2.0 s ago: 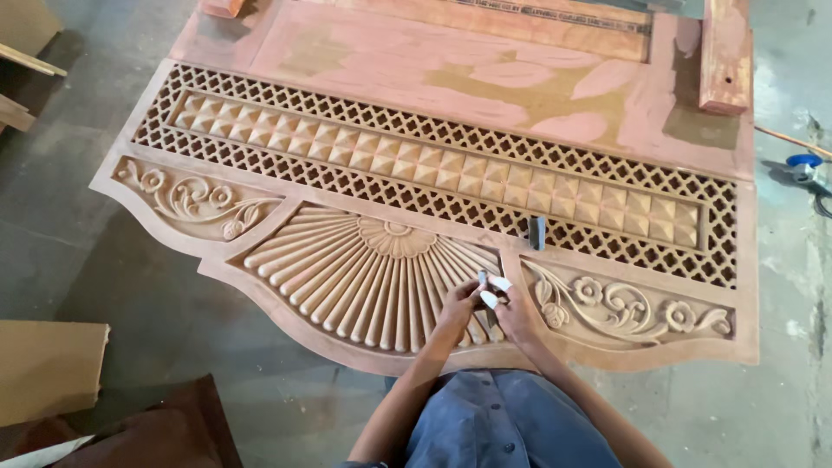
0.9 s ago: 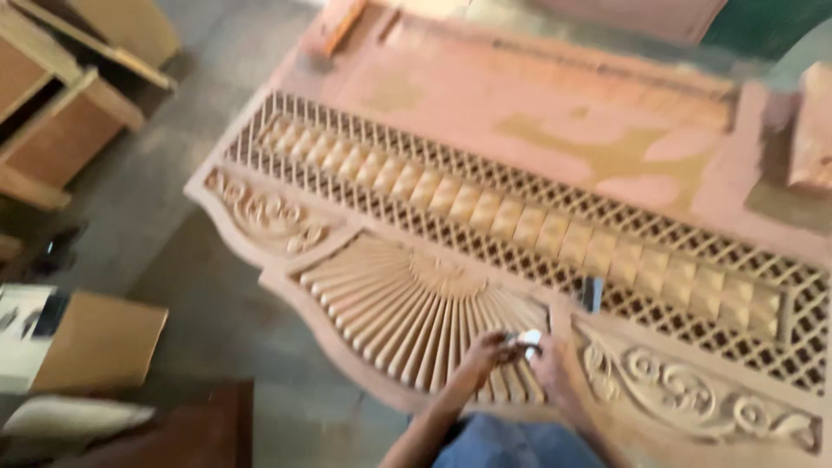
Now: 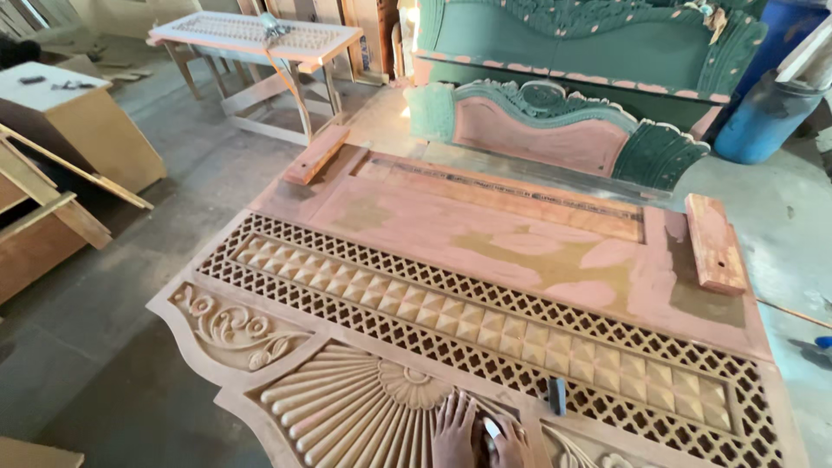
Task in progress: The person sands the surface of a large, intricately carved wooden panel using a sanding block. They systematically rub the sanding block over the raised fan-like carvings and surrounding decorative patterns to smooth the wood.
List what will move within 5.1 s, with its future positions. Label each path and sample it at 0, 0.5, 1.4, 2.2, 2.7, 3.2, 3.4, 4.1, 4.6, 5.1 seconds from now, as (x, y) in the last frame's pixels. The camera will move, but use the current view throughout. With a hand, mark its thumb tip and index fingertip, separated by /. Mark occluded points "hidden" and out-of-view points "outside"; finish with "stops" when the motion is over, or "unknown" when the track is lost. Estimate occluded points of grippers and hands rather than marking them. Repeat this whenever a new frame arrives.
gray sanding block: (485, 436) (466, 413) (436, 411) (445, 437) (461, 413) (466, 429) (451, 434) (447, 443) (442, 428) (434, 418)
left hand: (480, 416)/(468, 391) (455, 405)/(452, 378) (421, 381)/(419, 362) (435, 428)/(429, 406) (455, 407)/(446, 388) (463, 405)/(457, 370) (440, 418)/(437, 383) (409, 415)/(405, 392) (396, 423)/(385, 387) (397, 415)/(386, 387)
right hand: (453, 431)/(447, 415) (484, 429)/(481, 411) (527, 441)/(525, 421) (475, 452)/(477, 432) (460, 446)/(463, 429) (461, 435)/(466, 421) (439, 435)/(443, 420) (456, 465)/(453, 454) (449, 444)/(442, 424) (439, 426)/(432, 410)

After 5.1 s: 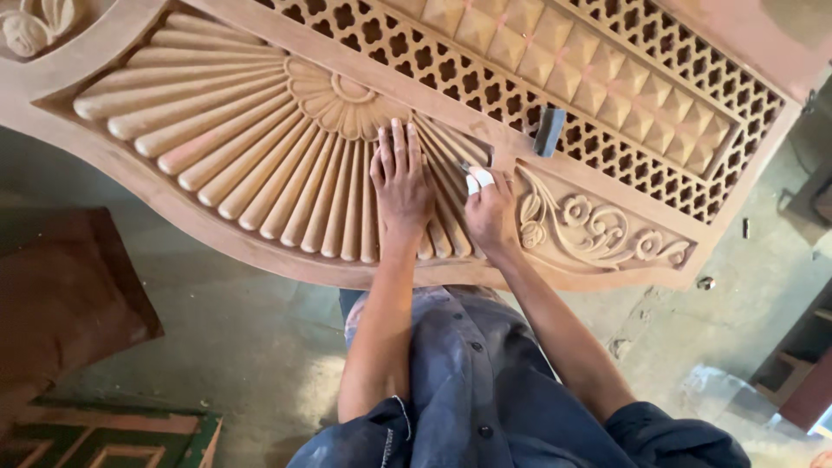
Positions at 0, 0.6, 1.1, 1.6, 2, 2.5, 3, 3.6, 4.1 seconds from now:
gray sanding block: (469, 173) (429, 128) (415, 122) (484, 169) (479, 183) (479, 182) (479, 196) (468, 185) (485, 197)
left hand: (421, 163)/(408, 126) (416, 162)/(402, 129) (417, 161)/(401, 128) (414, 165)/(402, 131) (412, 166)/(401, 129) (409, 163)/(400, 127) (414, 160)/(399, 127) (415, 158)/(397, 128) (409, 161)/(390, 136)
right hand: (473, 182)/(470, 164) (452, 160)/(444, 138) (438, 141)/(431, 127) (504, 157)/(488, 141) (481, 187)/(484, 159) (468, 185)/(480, 158) (476, 198)/(482, 176) (472, 184)/(464, 157) (491, 199)/(486, 175)

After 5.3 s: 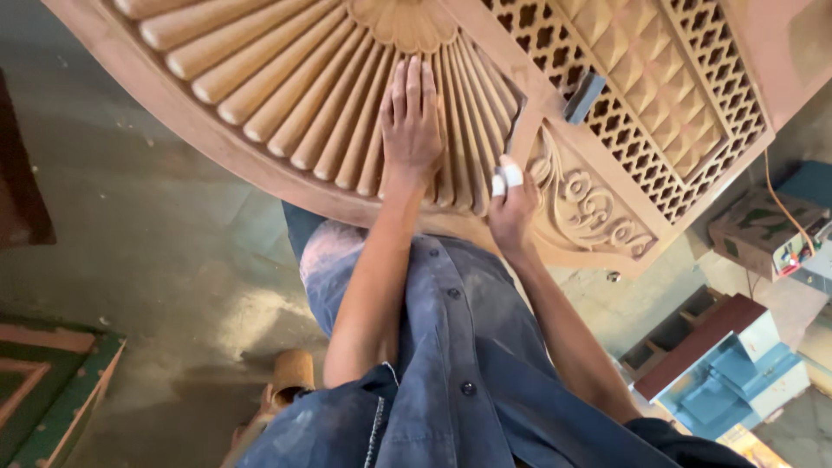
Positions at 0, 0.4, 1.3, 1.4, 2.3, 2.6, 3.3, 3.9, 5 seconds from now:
gray sanding block: (499, 177) (470, 105) (475, 155) (483, 164) (485, 157) (502, 199) (489, 176) (521, 171) (517, 126)
left hand: (434, 101)/(422, 64) (432, 104)/(425, 66) (427, 93)/(418, 57) (431, 93)/(421, 57) (432, 92)/(418, 59) (432, 90)/(420, 53) (447, 87)/(435, 51) (457, 103)/(457, 68) (509, 141)/(516, 133)
right hand: (498, 181)/(501, 158) (477, 124)/(478, 88) (481, 168)/(484, 143) (486, 178)/(488, 150) (493, 169)/(501, 142) (502, 195)/(513, 174) (485, 198)/(501, 169) (506, 192)/(526, 162) (519, 229)/(533, 227)

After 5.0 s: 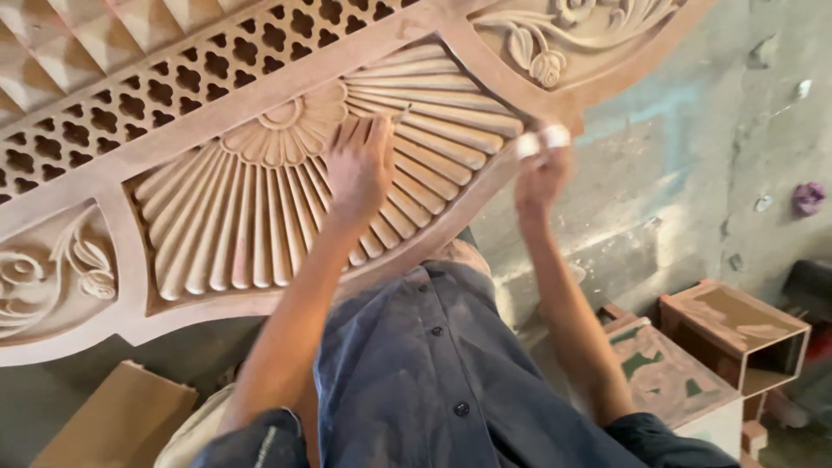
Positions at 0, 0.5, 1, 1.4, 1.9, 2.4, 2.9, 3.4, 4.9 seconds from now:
gray sanding block: (387, 121) (398, 110) (425, 117) (462, 131) (441, 121) (370, 101) (357, 101) (360, 105) (411, 116)
left hand: (397, 136)/(393, 125) (404, 125)/(416, 111) (444, 139)/(455, 131) (477, 152)/(483, 141) (472, 147)/(482, 135) (407, 117)/(406, 114) (386, 112)/(386, 105) (397, 127)/(401, 112) (431, 122)/(437, 117)
right hand: (527, 139)/(539, 121) (550, 88)/(575, 71) (550, 91)/(578, 73) (552, 95)/(573, 78) (550, 99)/(574, 79) (550, 104)/(572, 83) (554, 101)/(575, 84) (555, 99)/(576, 82) (548, 105)/(568, 90)

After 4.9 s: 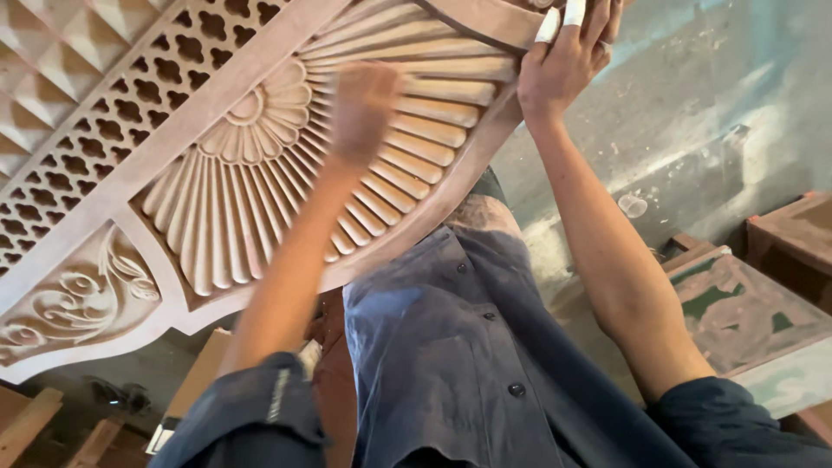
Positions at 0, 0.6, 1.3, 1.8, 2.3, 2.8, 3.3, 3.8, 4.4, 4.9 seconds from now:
gray sanding block: (373, 78) (391, 51) (483, 55) (457, 43) (382, 28) (442, 27) (433, 36) (414, 48) (439, 63) (428, 42)
left hand: (398, 79)/(403, 72) (418, 75)/(424, 66) (477, 82)/(484, 71) (457, 75)/(468, 62) (396, 44)/(394, 44) (440, 50)/(451, 33) (437, 63)/(444, 50) (429, 65)/(435, 54) (443, 84)/(451, 70) (439, 58)/(434, 59)
right hand: (551, 17)/outside (548, 29)/outside (541, 39)/(558, 19) (550, 42)/(567, 8) (544, 47)/outside (544, 45)/outside (547, 43)/outside (547, 40)/outside (551, 30)/outside (551, 28)/outside

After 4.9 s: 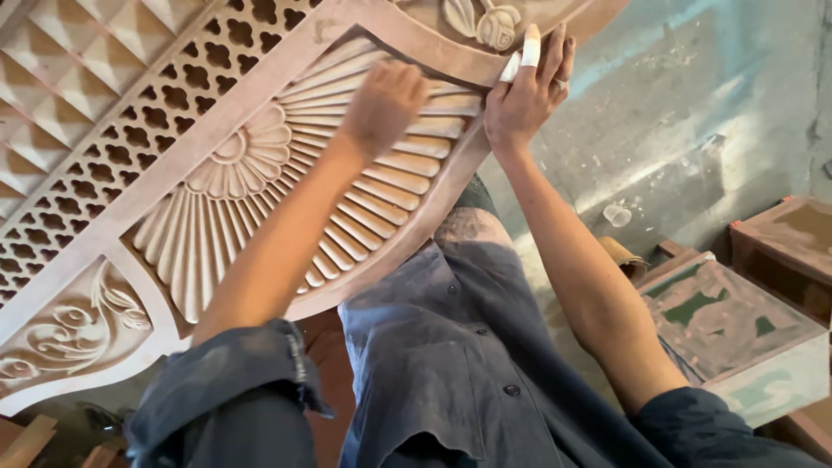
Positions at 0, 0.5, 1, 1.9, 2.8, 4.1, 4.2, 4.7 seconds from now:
gray sanding block: (400, 78) (450, 71) (455, 89) (422, 89) (436, 96) (443, 86) (442, 86) (323, 70)
left hand: (412, 92)/(407, 92) (453, 94)/(455, 85) (459, 109)/(459, 103) (431, 112)/(436, 103) (448, 126)/(465, 88) (457, 129)/(482, 93) (458, 120)/(477, 87) (351, 80)/(349, 74)
right hand: (514, 66)/(537, 26) (511, 67)/(538, 23) (514, 60)/(538, 27) (520, 73)/(539, 26) (531, 73)/(537, 24) stops

